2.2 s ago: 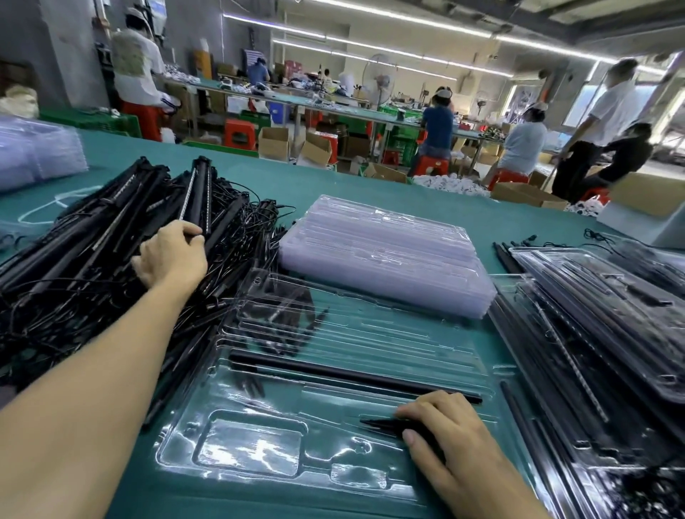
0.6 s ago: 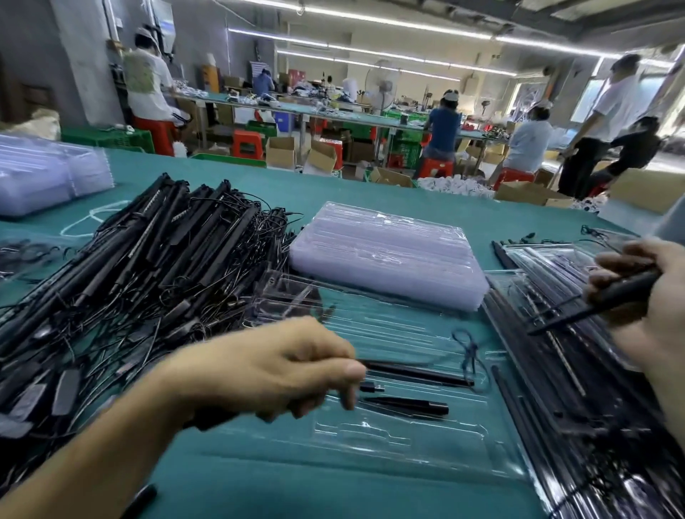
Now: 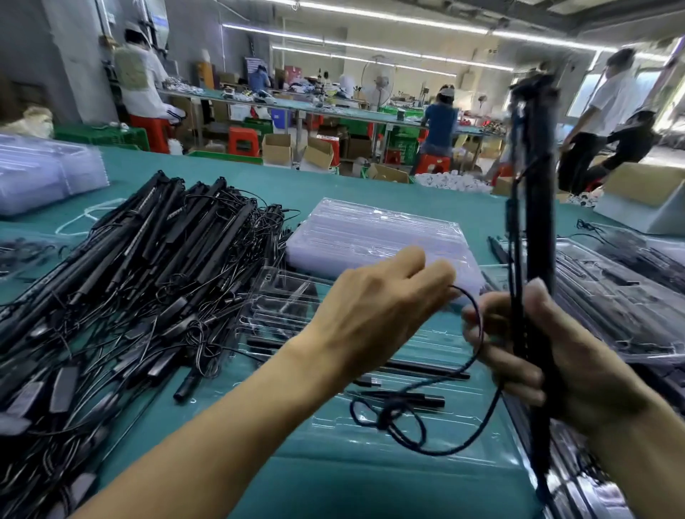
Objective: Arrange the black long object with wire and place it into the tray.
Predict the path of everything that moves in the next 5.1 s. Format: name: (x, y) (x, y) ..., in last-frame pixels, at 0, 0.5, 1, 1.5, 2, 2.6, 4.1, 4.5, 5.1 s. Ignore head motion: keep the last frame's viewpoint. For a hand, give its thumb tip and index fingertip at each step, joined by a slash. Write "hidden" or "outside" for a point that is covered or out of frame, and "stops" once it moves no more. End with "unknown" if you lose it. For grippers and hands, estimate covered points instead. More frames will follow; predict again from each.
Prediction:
black folding light bar with wire and inline controller: (537, 268) (590, 284) (628, 296) (555, 268) (581, 198) (424, 286) (565, 192) (510, 231) (424, 276)
black cable with USB plug: (364, 381) (361, 381) (282, 294) (221, 258) hidden hidden hidden hidden hidden
left hand: (450, 285)/(436, 280) (371, 357)/(356, 350) (297, 283)/(288, 292) (225, 262)/(225, 255) (440, 481)/(410, 498) (313, 144)/(322, 161) (390, 283)/(395, 308) (242, 162)/(259, 173) (178, 215)/(193, 181)

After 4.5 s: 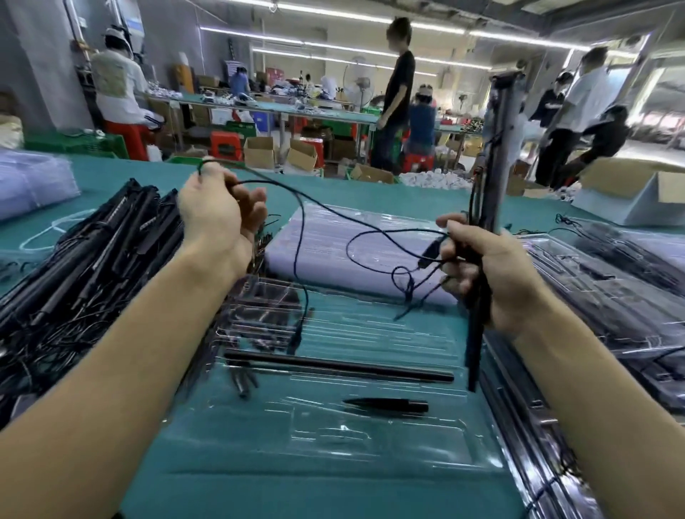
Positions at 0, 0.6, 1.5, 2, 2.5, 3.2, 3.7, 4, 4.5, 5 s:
black folding light bar with wire and inline controller: (487, 230) (405, 279) (426, 312) (370, 321) (373, 309) (300, 282) (317, 253) (312, 234) (335, 268) (317, 296)
left hand: (208, 167)/(227, 178) (145, 225)/(161, 188) (394, 359)/(392, 314) (376, 334)/(373, 305) (369, 304)/(367, 287) (322, 301)/(372, 255) (348, 294)/(340, 304) (385, 324)/(380, 288) (333, 285)/(336, 282) (349, 282)/(356, 296)
right hand: (446, 225)/(441, 222) (397, 309)/(401, 313) (447, 339)/(423, 302) (398, 361)/(393, 327) (422, 285)/(417, 298) (391, 349)/(380, 313) (425, 302)/(405, 277) (424, 310)/(403, 283) (427, 315)/(412, 291) (359, 352)/(350, 316)

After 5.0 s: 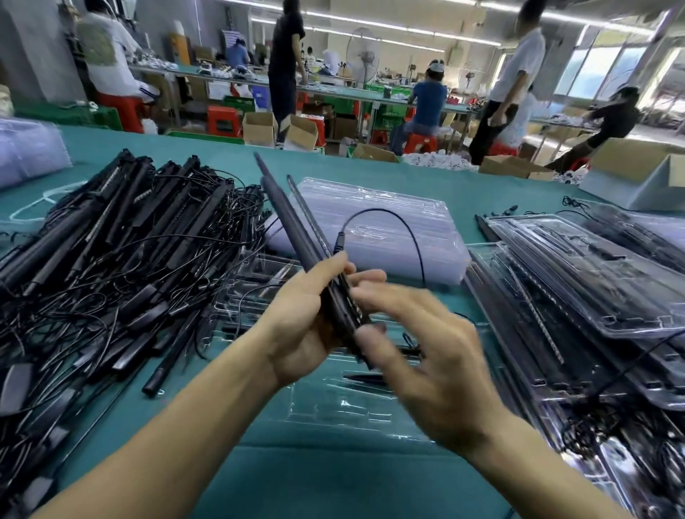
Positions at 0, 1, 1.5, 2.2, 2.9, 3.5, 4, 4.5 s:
black folding light bar with wire and inline controller: (319, 268) (330, 342) (352, 356) (352, 361) (361, 369) (367, 362) (367, 353) (368, 363)
left hand: (352, 254)/(359, 269) (276, 386)/(314, 362) (308, 361)/(309, 346) (300, 346)/(300, 340) (320, 369)/(322, 355) (327, 368)/(316, 356) (318, 368)/(309, 352) (311, 369)/(300, 352)
right hand: (362, 325)/(353, 288) (426, 350)/(406, 302) (414, 357)/(422, 363) (413, 356)/(405, 352) (417, 374)/(415, 368) (429, 372)/(424, 356) (434, 354)/(424, 349) (444, 374)/(447, 373)

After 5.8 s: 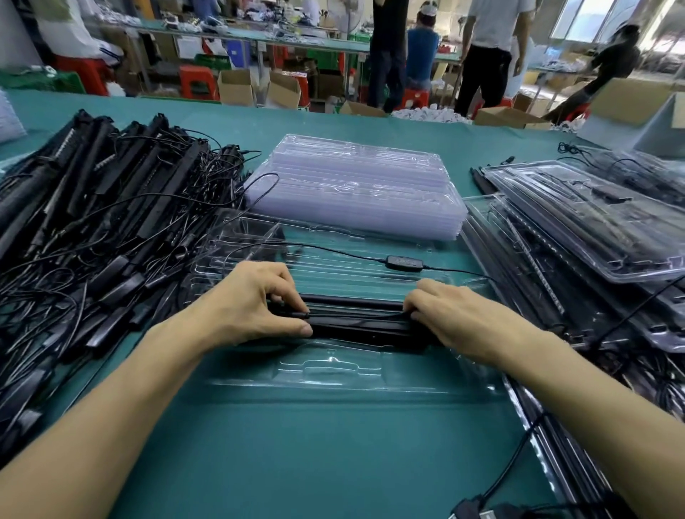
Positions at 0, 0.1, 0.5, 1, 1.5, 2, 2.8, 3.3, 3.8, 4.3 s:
black folding light bar with wire and inline controller: (359, 323) (360, 323) (357, 325) (329, 322) (315, 325) (314, 323) (303, 332) (314, 327) stops
left hand: (313, 331)/(311, 313) (313, 333)/(309, 315) (312, 329)/(308, 313) (300, 324)/(296, 310) (167, 279)/(164, 287) (183, 285)/(171, 294) (161, 223)/(143, 278) (68, 242)/(89, 263) (80, 226)/(93, 237) (212, 135)/(226, 138)
right hand: (416, 313)/(406, 310) (424, 308)/(409, 305) (408, 315)/(399, 313) (349, 335)/(340, 318) (351, 338)/(354, 334) (351, 317)/(352, 318) (320, 332)/(322, 312) (315, 344)/(313, 311) (322, 341)/(317, 316) (323, 341)/(320, 326)

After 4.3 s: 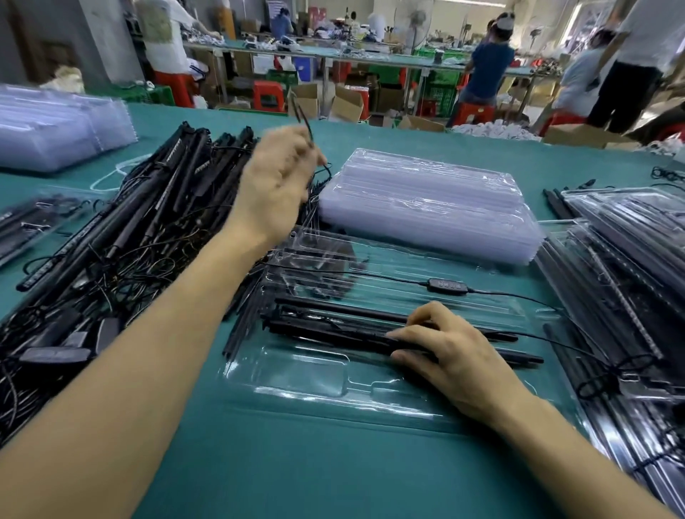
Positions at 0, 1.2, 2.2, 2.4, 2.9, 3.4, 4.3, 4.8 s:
black folding light bar with wire and inline controller: (385, 339) (404, 345) (408, 345) (412, 345) (398, 338) (394, 343) (394, 343) (381, 343)
left hand: (311, 152)/(320, 155) (364, 330)/(342, 333) (360, 331)/(360, 321) (362, 335)/(366, 321) (336, 310)/(333, 306) (327, 334)/(323, 324) (326, 330)/(332, 309) (280, 303)/(275, 299)
right hand: (392, 353)/(386, 338) (467, 347)/(454, 336) (468, 373)/(455, 362) (466, 375)/(455, 365) (471, 362)/(458, 353) (467, 374)/(456, 367) (467, 360)/(450, 336) (470, 361)/(445, 342)

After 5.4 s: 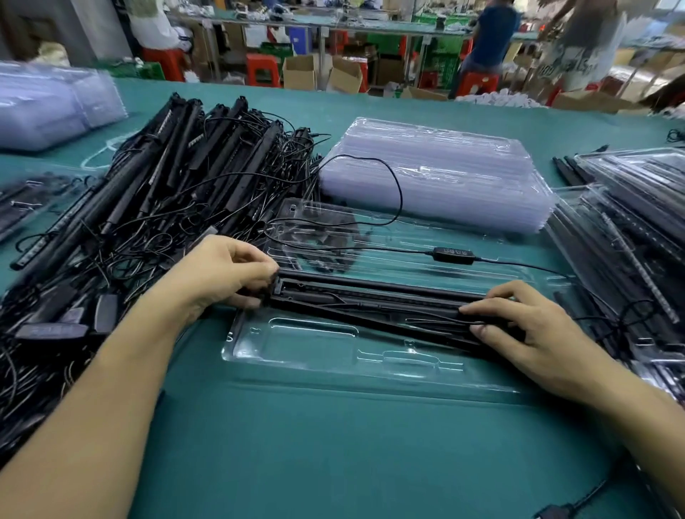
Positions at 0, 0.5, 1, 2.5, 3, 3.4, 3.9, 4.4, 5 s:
black folding light bar with wire and inline controller: (387, 312) (386, 311) (410, 312) (420, 309) (393, 303) (380, 302) (389, 309) (395, 308) (389, 304)
left hand: (279, 270)/(278, 272) (297, 278)/(275, 274) (380, 275)/(381, 249) (366, 280)/(356, 242) (316, 214)/(343, 215) (196, 179)/(211, 176) (261, 197)/(280, 211) (383, 296)/(405, 267) (426, 316)/(402, 294)
right hand: (477, 328)/(458, 312) (471, 327)/(455, 301) (492, 240)/(470, 225) (354, 207)/(321, 242) (399, 297)/(368, 265) (413, 243)/(402, 220) (409, 406)/(402, 385) (477, 292)/(465, 278) (398, 298)/(401, 319)

